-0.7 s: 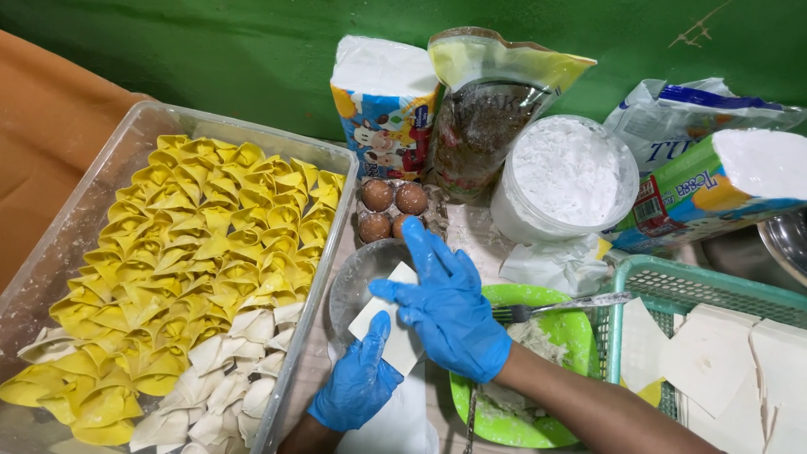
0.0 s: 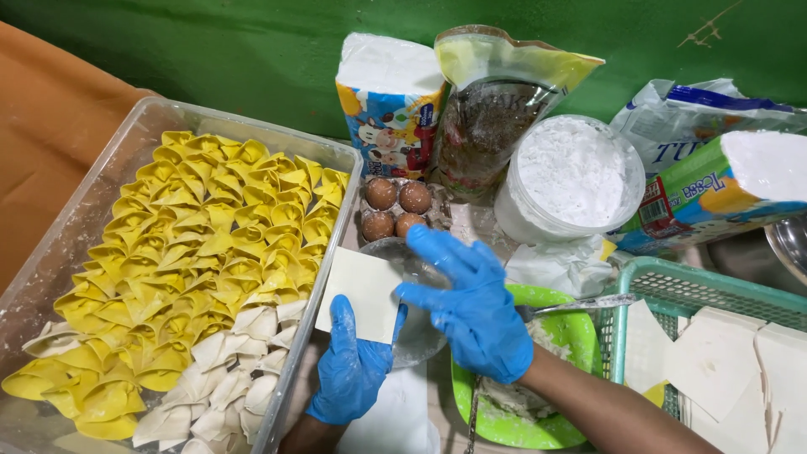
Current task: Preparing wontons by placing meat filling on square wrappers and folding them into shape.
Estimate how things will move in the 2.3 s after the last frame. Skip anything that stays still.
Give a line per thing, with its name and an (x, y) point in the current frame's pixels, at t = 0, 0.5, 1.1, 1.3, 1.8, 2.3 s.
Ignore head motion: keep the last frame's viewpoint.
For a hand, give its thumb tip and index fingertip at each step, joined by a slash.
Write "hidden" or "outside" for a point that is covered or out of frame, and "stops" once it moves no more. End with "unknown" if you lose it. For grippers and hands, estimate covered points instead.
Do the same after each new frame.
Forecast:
square white wonton wrapper: (362, 295) (359, 297) (365, 300) (369, 303) (383, 307) (363, 296)
left hand: (339, 305)/(377, 281) (337, 306)/(371, 277) (342, 308)/(376, 283) (346, 310)/(384, 285) (363, 313)/(404, 300) (332, 307)/(376, 286)
right hand: (438, 313)/(397, 290) (410, 339)/(370, 310) (412, 329)/(374, 300) (411, 319)/(382, 280) (400, 338)/(365, 319) (427, 304)/(409, 269)

